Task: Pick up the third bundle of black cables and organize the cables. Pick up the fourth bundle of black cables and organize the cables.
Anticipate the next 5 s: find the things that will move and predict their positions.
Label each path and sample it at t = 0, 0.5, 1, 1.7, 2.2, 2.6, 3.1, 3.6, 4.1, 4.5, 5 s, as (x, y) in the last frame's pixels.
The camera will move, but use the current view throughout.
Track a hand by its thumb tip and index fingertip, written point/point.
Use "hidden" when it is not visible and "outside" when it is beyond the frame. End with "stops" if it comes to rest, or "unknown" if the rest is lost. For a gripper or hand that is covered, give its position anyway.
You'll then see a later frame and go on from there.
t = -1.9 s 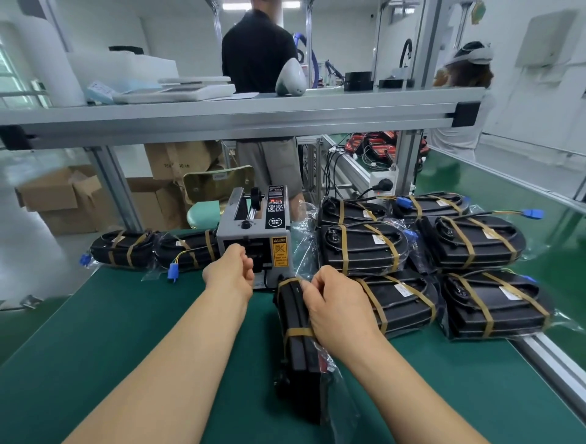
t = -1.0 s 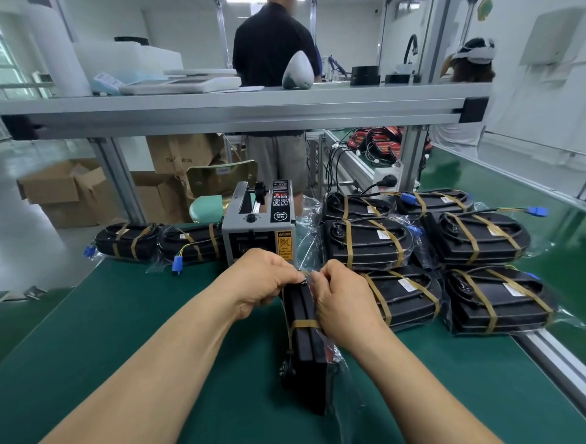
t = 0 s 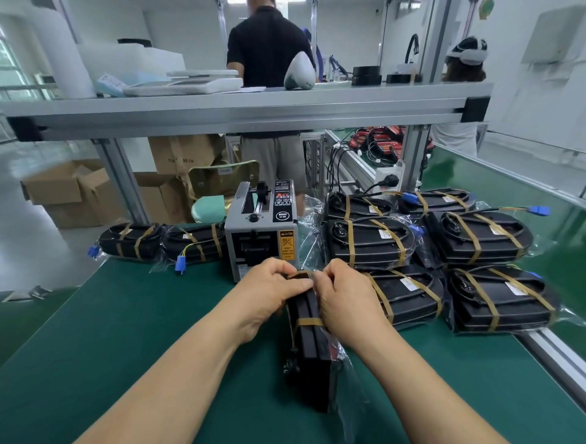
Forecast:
bagged black lamp unit with bundled cable and tan straps: (311, 341) (307, 343) (299, 344) (137, 283) (166, 260) (177, 254) (185, 258) stops
bagged black lamp unit with bundled cable and tan straps: (502, 299) (502, 299) (502, 299) (502, 299) (502, 299) (502, 299) (502, 299) (502, 299) (506, 299) (514, 290) (419, 322)
left hand: (310, 280)/(300, 274) (298, 274)/(298, 273) (228, 269)/(232, 269) (130, 275)/(141, 290) (162, 259)/(171, 270) (169, 254)/(176, 260) (162, 255)/(145, 284) (353, 244)/(347, 236) (496, 321)/(480, 260) (487, 331)/(469, 271) (416, 388)/(372, 330)
right hand: (315, 265)/(321, 285) (322, 363)/(320, 298) (310, 369)/(321, 306) (173, 295)/(184, 292) (204, 267)/(207, 270) (199, 273)/(231, 273) (222, 299)/(225, 287) (365, 267)/(369, 252) (547, 285)/outside (542, 286)/(551, 292) (426, 325)/(418, 264)

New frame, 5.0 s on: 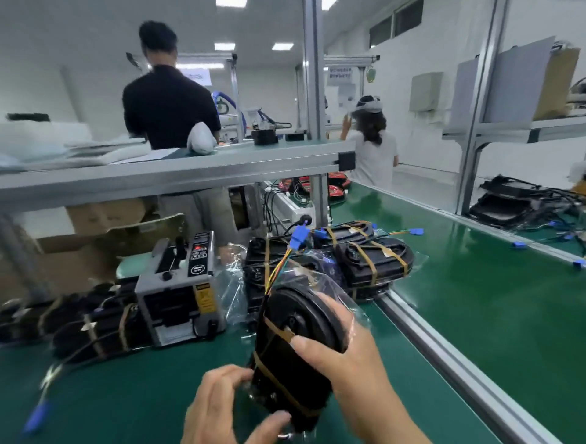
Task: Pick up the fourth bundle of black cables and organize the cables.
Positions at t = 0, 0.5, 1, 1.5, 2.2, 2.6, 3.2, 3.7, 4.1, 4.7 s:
bagged black lamp unit with bundled cable and tan straps: (295, 352) (205, 397) (237, 373) (228, 373) (225, 374) (222, 375) (209, 371) (216, 375) stops
left hand: (296, 416)/(268, 369) (185, 333)/(177, 285) (113, 282)/(155, 304) (173, 301)/(173, 308) (169, 305)/(163, 308) (142, 312)/(136, 319) (173, 326)/(167, 340) (195, 335)/(185, 347) (197, 336)/(184, 349) (200, 335)/(189, 345)
right hand: (296, 355)/(301, 299) (198, 399)/(197, 337) (213, 381)/(214, 323) (205, 396)/(208, 327) (205, 399)/(206, 331) (202, 399)/(202, 337) (194, 397)/(196, 332) (193, 398)/(194, 334) stops

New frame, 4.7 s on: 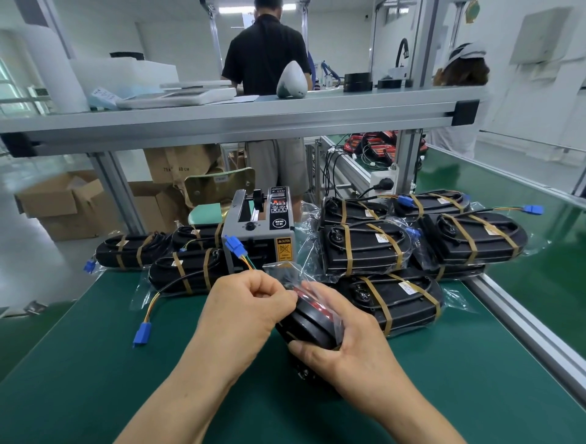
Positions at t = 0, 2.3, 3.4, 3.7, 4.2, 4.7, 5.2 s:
bagged black lamp unit with bundled cable and tan straps: (309, 331) (308, 316) (311, 323) (312, 325) (312, 322) stops
left hand: (298, 290)/(290, 298) (330, 391)/(328, 331) (255, 251)/(254, 253) (310, 307)/(307, 315) (311, 310)/(306, 321) (314, 310)/(308, 318) (314, 309)/(301, 301)
right hand: (290, 353)/(290, 288) (282, 308)/(261, 297) (346, 316)/(326, 309) (341, 316)/(323, 306) stops

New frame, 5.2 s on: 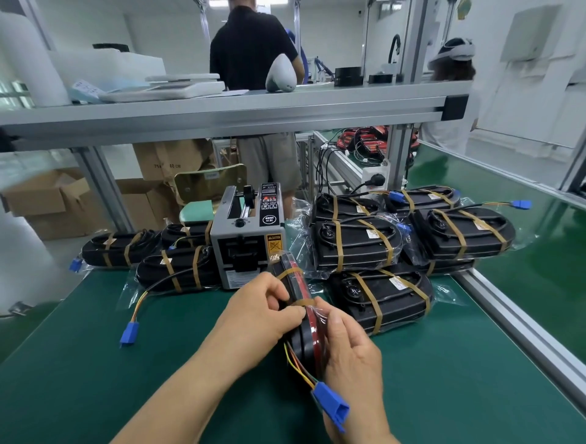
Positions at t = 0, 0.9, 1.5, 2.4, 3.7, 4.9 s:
bagged black lamp unit with bundled cable and tan straps: (302, 316) (297, 328) stops
left hand: (303, 305)/(290, 298) (308, 315)/(287, 305) (309, 314)/(290, 303) (237, 261)/(242, 267) (286, 255)/(282, 260) (291, 260)/(288, 259)
right hand: (328, 310)/(311, 299) (284, 279)/(296, 275) (270, 258)/(299, 258) (299, 245)/(301, 258) (295, 243)/(297, 258) (294, 242)/(296, 257)

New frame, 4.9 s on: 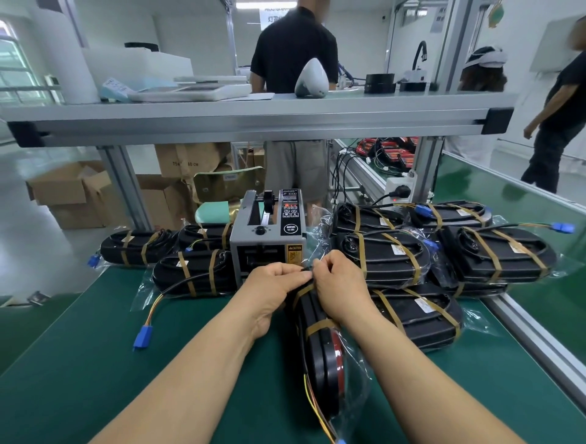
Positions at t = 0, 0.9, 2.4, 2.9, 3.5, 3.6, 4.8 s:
bagged black lamp unit with bundled cable and tan straps: (319, 343) (333, 324) (327, 334) (326, 335) (328, 334) (327, 334) (300, 345)
left hand: (312, 273)/(309, 272) (258, 265)/(263, 271) (316, 291)/(314, 302) (319, 291)/(315, 302) (324, 297)/(308, 280) (323, 301)/(297, 277) (308, 409)/(313, 348)
right hand: (317, 255)/(318, 270) (337, 290)/(328, 257) (374, 290)/(324, 283) (376, 291)/(325, 277) (371, 293)/(321, 283) (370, 292)/(320, 282) (317, 372)/(321, 318)

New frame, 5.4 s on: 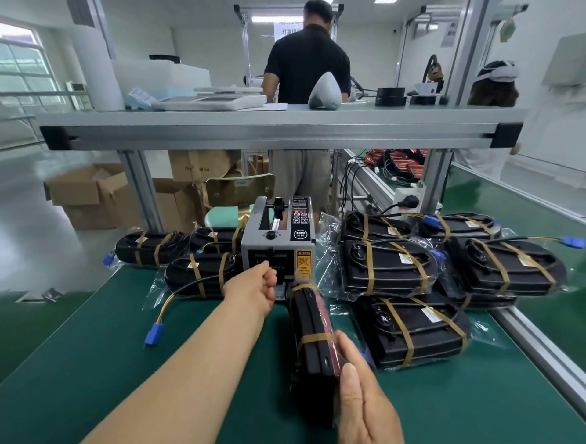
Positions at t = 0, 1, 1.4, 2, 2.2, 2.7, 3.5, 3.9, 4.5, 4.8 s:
bagged black lamp unit with bundled cable and tan straps: (314, 352) (318, 364) (319, 361) (319, 360) (320, 360) (317, 357) (316, 352) (318, 353) (317, 353) (314, 354)
left hand: (269, 264)/(275, 270) (329, 354)/(327, 365) (327, 350)/(317, 362) (327, 353)/(322, 359) (328, 358)/(318, 341) (337, 376)/(318, 344) (322, 373)/(315, 350) (269, 263)/(273, 269) (293, 273)/(292, 278) (307, 289)/(303, 296)
right hand: (343, 371)/(334, 329) (344, 364)/(334, 329) (343, 364)/(332, 328) (342, 364)/(332, 329) (345, 366)/(333, 329) (345, 367)/(333, 330) (310, 277)/(316, 290) (323, 273)/(323, 292) (321, 276)/(323, 294) (316, 277)/(318, 296)

